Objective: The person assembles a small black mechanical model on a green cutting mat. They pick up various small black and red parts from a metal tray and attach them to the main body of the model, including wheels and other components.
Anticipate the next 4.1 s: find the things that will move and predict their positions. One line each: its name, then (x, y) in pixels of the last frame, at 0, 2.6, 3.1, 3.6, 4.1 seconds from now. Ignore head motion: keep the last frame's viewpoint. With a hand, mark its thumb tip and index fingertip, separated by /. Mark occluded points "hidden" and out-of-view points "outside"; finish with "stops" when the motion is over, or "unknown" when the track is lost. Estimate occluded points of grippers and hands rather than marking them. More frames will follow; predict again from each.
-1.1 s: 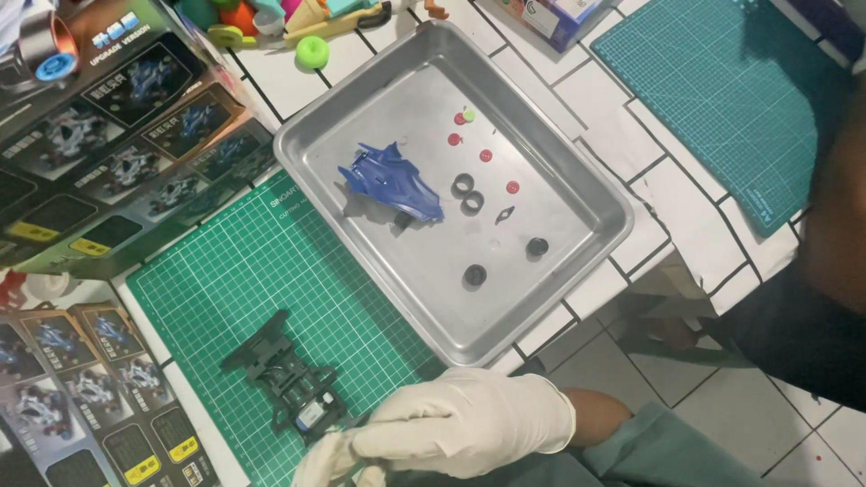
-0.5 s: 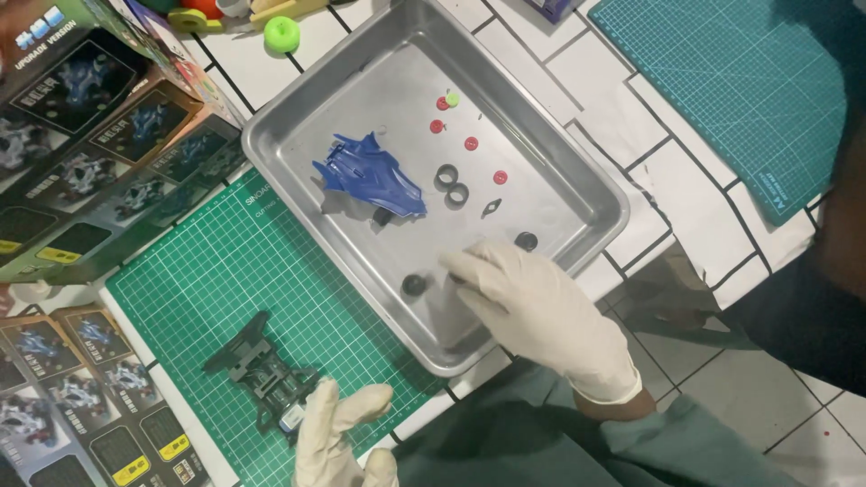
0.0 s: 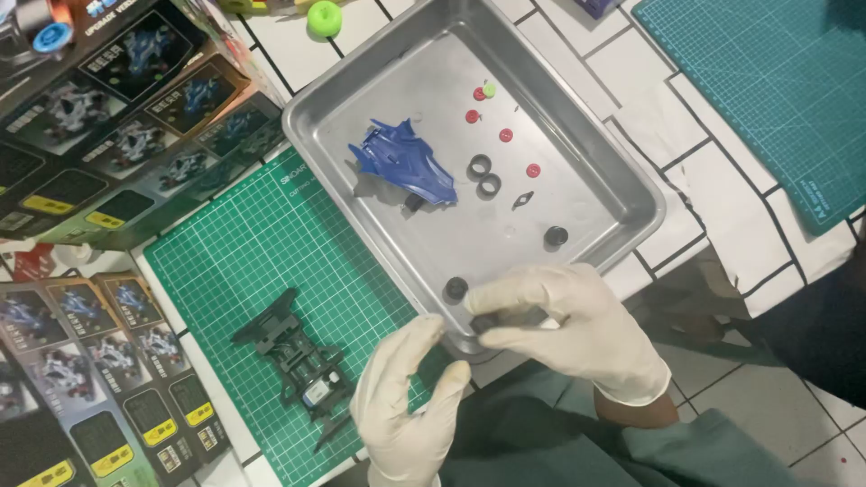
black wheel: (484, 322) (478, 282) stops
black rubber tire: (489, 185) (470, 186) (475, 189) (479, 191) (376, 389)
right hand: (478, 341)/(470, 307) (479, 192)/(470, 180) (482, 201)/(461, 180) (484, 199)/(470, 181) (385, 395)/(364, 377)

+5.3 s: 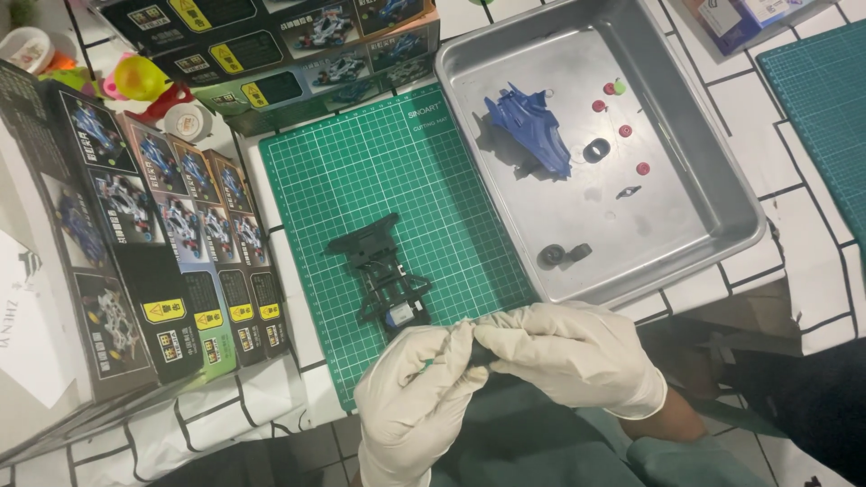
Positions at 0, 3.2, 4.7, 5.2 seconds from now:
black wheel hub: (475, 352) hidden (592, 205) (592, 205)
black rubber tire: (479, 352) hidden (592, 205) (592, 205)
left hand: (480, 348)/(472, 329) (443, 391)/(429, 380) (364, 458)/(375, 389) outside/(384, 382)
right hand: (488, 355)/(483, 332) (487, 423)/(463, 368) (574, 162)/(570, 141) (561, 192)/(536, 168)

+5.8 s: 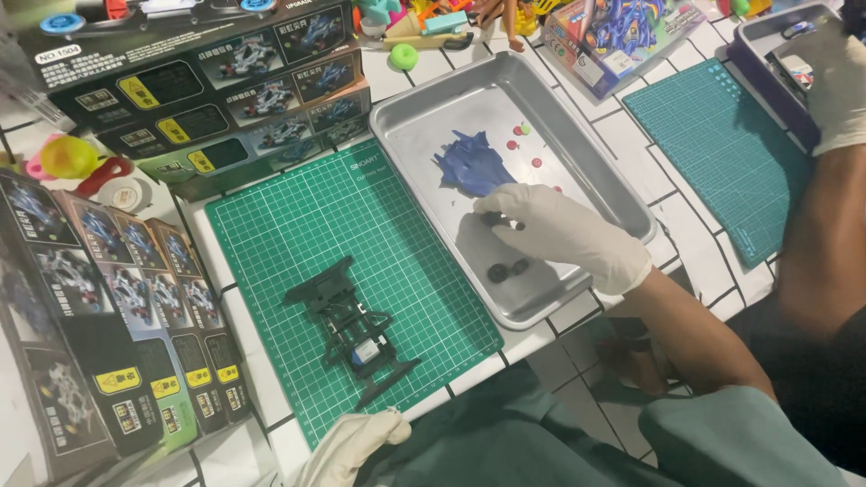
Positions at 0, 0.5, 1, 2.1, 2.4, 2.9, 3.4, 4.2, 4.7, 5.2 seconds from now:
black wheel hub: (490, 216) (475, 296) (446, 344) (446, 358) (433, 359) (455, 442) (417, 404) (472, 331) (506, 287) (550, 226)
black rubber tire: hidden (472, 295) (443, 340) (442, 356) (430, 357) (457, 439) (419, 402) (475, 329) (507, 287) (550, 226)
left hand: (395, 485)/(403, 438) (446, 341)/(434, 304) (440, 352)/(425, 327) (441, 376)/(411, 331) (434, 369)/(412, 346) (453, 422)/(442, 479) (416, 421)/(407, 393) (422, 413)/(452, 411) (339, 413)/(354, 360) outside/(391, 401)
right hand: (501, 225)/(476, 210) (478, 288)/(460, 272) (450, 339)/(438, 318) (446, 367)/(444, 333) (442, 358)/(429, 327) (472, 453)/(478, 410) (467, 438)/(425, 363) (449, 418)/(417, 398) (513, 299)/(503, 261) (569, 222)/(555, 201)

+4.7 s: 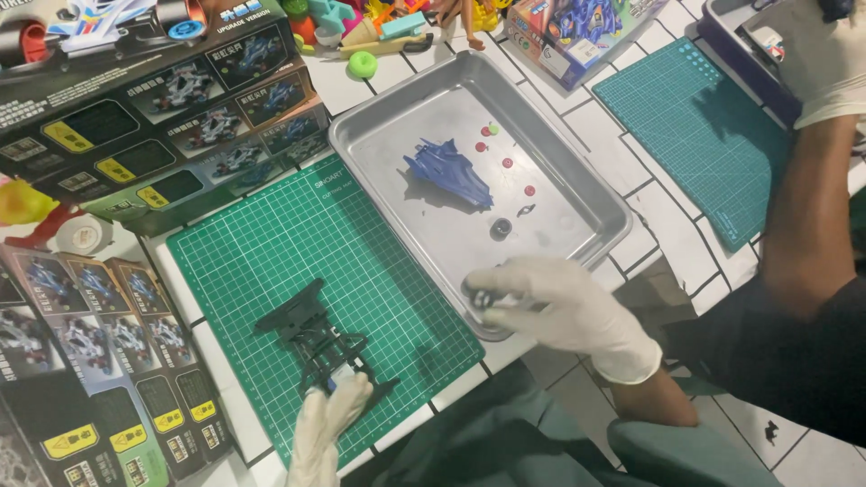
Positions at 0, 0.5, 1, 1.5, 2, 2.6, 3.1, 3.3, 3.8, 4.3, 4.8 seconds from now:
black wheel: (470, 283) (470, 283) (470, 283) hidden hidden (487, 277) (386, 336) (350, 362) (342, 374) stops
black wheel hub: (482, 298) (526, 228) stops
black rubber tire: (482, 298) (526, 228) stops
thin metal axle: hidden hidden hidden hidden (513, 195) (524, 204) (426, 320) (374, 382) (366, 380) (366, 374) (364, 370)
left hand: (322, 439)/(335, 383) outside/(367, 428) (405, 468)/(418, 433) (496, 271)/(488, 279) (484, 274)/(476, 280) (483, 282)/(485, 268) (379, 349)/(358, 312) (351, 378)/(341, 355) (340, 388)/(335, 363) (347, 383)/(341, 358) (343, 385)/(332, 365)
right hand: (486, 311)/(471, 276) (541, 226)/(527, 204) (560, 166)/(562, 175) (541, 192)/(553, 191) (532, 204)/(535, 209) (561, 216)/(527, 208) (455, 345)/(431, 334) (406, 380)/(383, 367) (386, 374)/(361, 371) (385, 373)/(363, 363) (386, 379)/(362, 360)

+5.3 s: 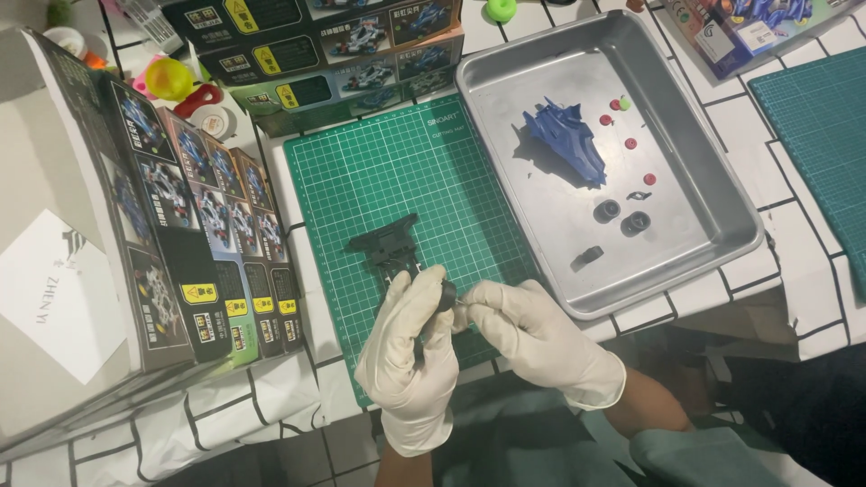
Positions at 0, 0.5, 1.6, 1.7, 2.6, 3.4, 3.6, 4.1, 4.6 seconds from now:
black model car chassis: (396, 265) (396, 265) (396, 265) (396, 265) (414, 277) (402, 274) (397, 272) (403, 287) (410, 295)
black wheel: (445, 296) (445, 304) (390, 310) (429, 322) (486, 274) hidden hidden hidden hidden
thin metal axle: (459, 300) (458, 306) (416, 295) (432, 302) (493, 242) (454, 290) (449, 293) (440, 282) (440, 289)
left hand: (437, 306)/(433, 289) (439, 313)/(433, 299) (404, 314)/(371, 306) (433, 322)/(412, 310) (418, 316)/(406, 284) (430, 303)/(387, 259) (426, 299)/(383, 259) (440, 316)/(389, 273) (445, 330)/(393, 280)
right hand: (474, 314)/(466, 327) (471, 319)/(468, 324) (469, 308)/(462, 255) (471, 317)/(460, 279) (502, 274)/(479, 254) (493, 323)/(462, 310) (489, 323)/(457, 312) (472, 318)/(452, 303) (475, 316)/(450, 306)

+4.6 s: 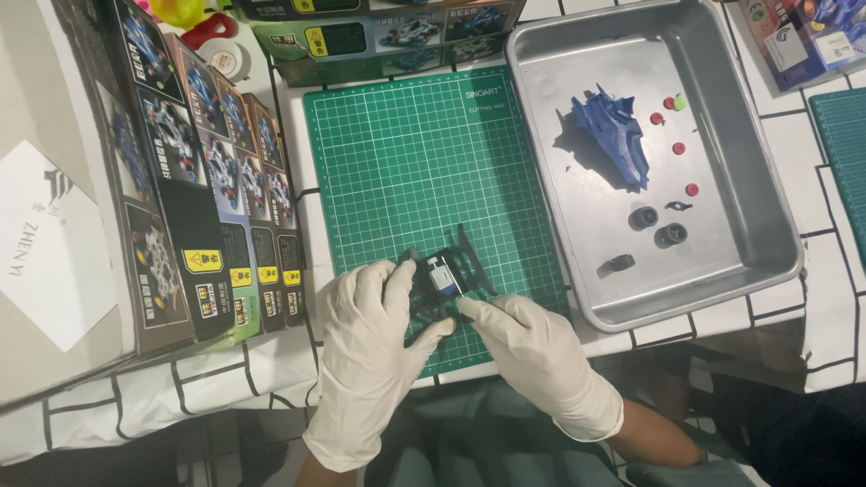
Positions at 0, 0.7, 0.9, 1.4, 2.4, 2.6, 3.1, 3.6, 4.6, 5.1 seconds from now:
black wheel: hidden (461, 317) (461, 317) (461, 317) (461, 317) (461, 317) (461, 317) (467, 311) (481, 298) (490, 296)
small lime green gear: (679, 103) (679, 103) (679, 103) hidden hidden hidden (436, 253) hidden hidden hidden
left hand: (454, 324)/(406, 265) (454, 319)/(417, 268) (456, 319)/(424, 272) (447, 316)/(419, 268) (439, 306)/(415, 281) (439, 306)/(414, 278) (439, 311)/(415, 258) (391, 296)/(439, 243) (456, 329)/(433, 243) (455, 315)/(428, 249)
right hand: (486, 312)/(463, 301) (626, 263)/(617, 239) (722, 139)/(699, 121) (710, 96)/(687, 95) (445, 246)/(439, 244) (445, 246)/(441, 245) (455, 254)/(435, 239) (462, 322)/(454, 299) (495, 297)/(487, 286) (487, 299)/(494, 281)

